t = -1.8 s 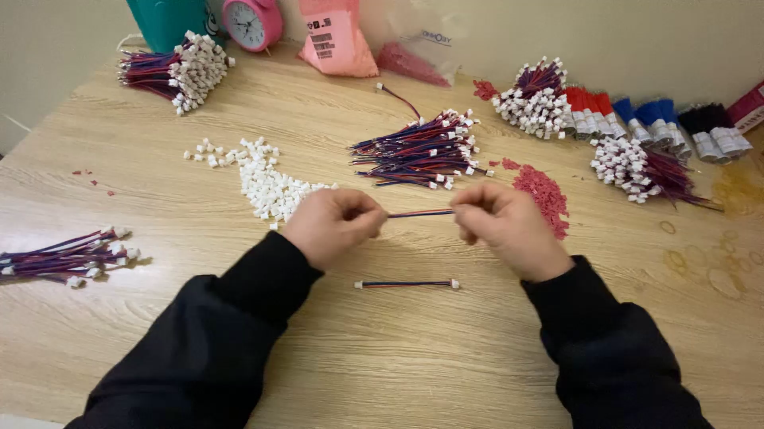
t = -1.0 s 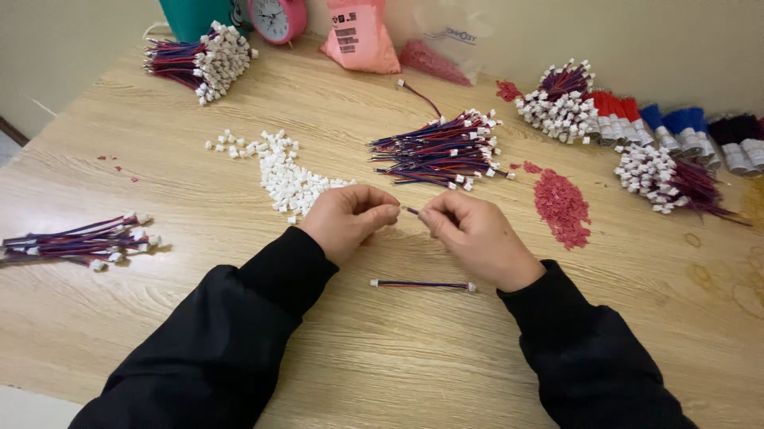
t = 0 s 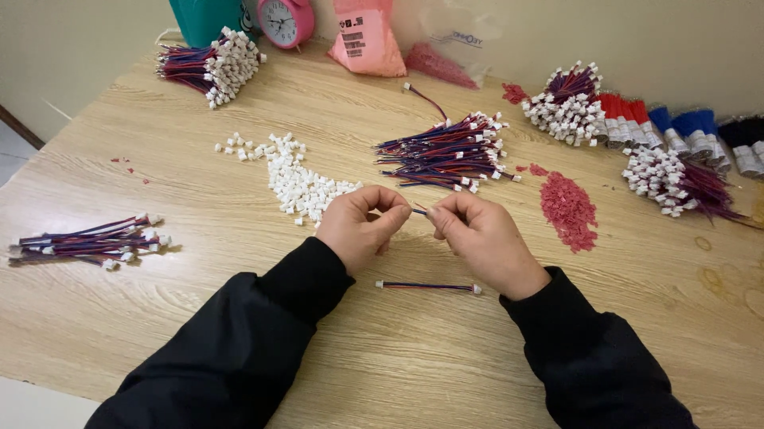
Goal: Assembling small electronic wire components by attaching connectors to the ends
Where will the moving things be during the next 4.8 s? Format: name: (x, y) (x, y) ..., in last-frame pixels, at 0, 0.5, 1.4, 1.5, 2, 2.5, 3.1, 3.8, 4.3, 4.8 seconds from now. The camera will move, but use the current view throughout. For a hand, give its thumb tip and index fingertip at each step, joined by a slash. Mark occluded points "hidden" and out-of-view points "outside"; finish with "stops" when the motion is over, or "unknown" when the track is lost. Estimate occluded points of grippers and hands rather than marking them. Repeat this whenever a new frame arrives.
red, blue and black wire harness: (423, 212) (426, 224) (427, 238) (428, 237) (428, 230) (429, 228) (428, 231) (426, 225) stops
left hand: (405, 210)/(406, 209) (414, 220)/(419, 220) (359, 205)/(357, 197) (359, 204)/(357, 198) (412, 224)/(411, 205) (409, 221)/(414, 214) (413, 225)/(416, 217) (414, 220)/(418, 212) stops
right hand: (436, 211)/(431, 217) (430, 224)/(429, 224) (430, 235)/(426, 235) (431, 234)/(426, 234) (435, 230)/(431, 231) (434, 231)/(436, 234) (434, 236)/(437, 237) (434, 222)/(426, 222) (429, 225)/(433, 230) (432, 221)/(439, 228)

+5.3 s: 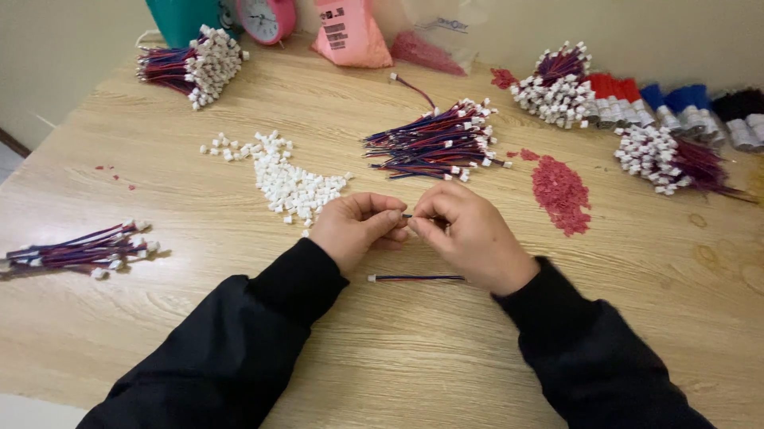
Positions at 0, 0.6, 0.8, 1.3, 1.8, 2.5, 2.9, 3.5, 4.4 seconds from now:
red, blue and black wire harness: (411, 217) (432, 257) stops
small white connector housing: (401, 216) (386, 248) stops
red, blue and black wire harness: hidden (429, 175) (429, 174) (426, 184) (416, 212) (411, 213) (415, 204) (409, 204) (410, 198)
left hand: (398, 215)/(401, 207) (393, 229)/(396, 224) (392, 225)/(397, 219) (399, 200)/(397, 164) (408, 217)/(412, 215) (392, 218)/(396, 215) (398, 211)/(398, 200) (407, 204)/(399, 201) (395, 197)/(399, 201)
right hand: (414, 221)/(418, 222) (446, 184)/(451, 176) (446, 183)/(447, 174) (446, 197)/(444, 186) (419, 216)/(410, 195) (411, 214)/(412, 204) (422, 205)/(421, 210) (413, 205)/(411, 211) (419, 197)/(417, 204)

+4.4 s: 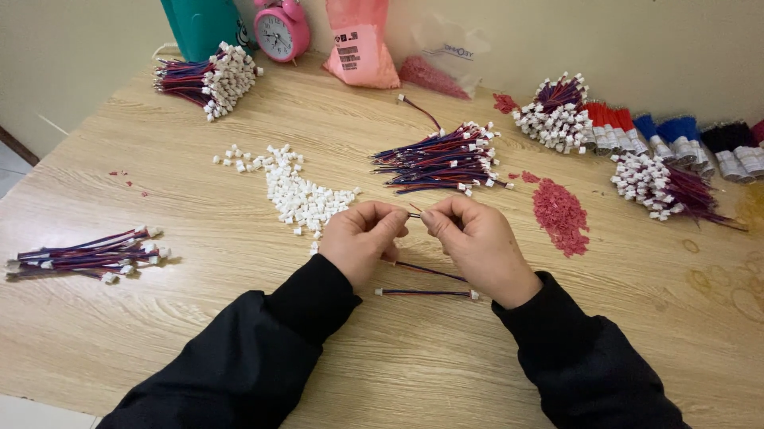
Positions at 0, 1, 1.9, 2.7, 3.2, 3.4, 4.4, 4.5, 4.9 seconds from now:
red, blue and black wire harness: (418, 214) (422, 230) (425, 229) (423, 232) stops
left hand: (404, 213)/(406, 217) (353, 198)/(350, 183) (409, 227)/(400, 214) (402, 228)/(406, 217) stops
right hand: (426, 214)/(424, 220) (426, 231)/(423, 232) (430, 232)/(428, 235) (429, 234)/(432, 241) (429, 235)/(434, 242) (429, 236)/(434, 242) (426, 238)/(428, 241) stops

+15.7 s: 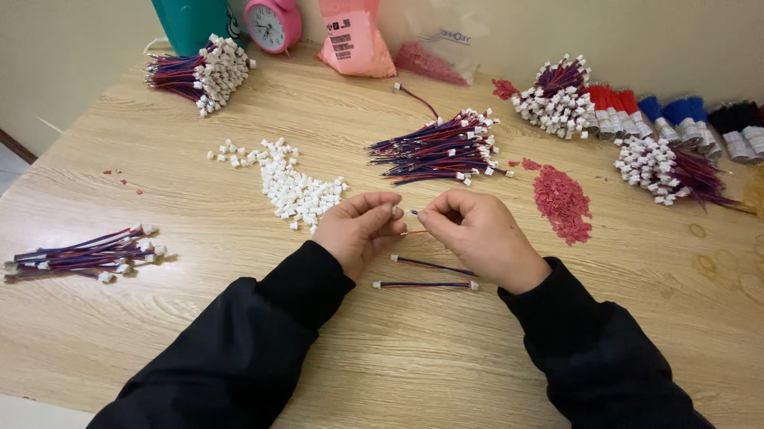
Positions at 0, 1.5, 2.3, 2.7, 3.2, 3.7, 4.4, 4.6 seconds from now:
left hand: (391, 207)/(395, 197) (394, 202)/(397, 207) (406, 213)/(405, 213) (397, 207)/(404, 203) (397, 211)/(406, 205) (400, 212)/(406, 206) stops

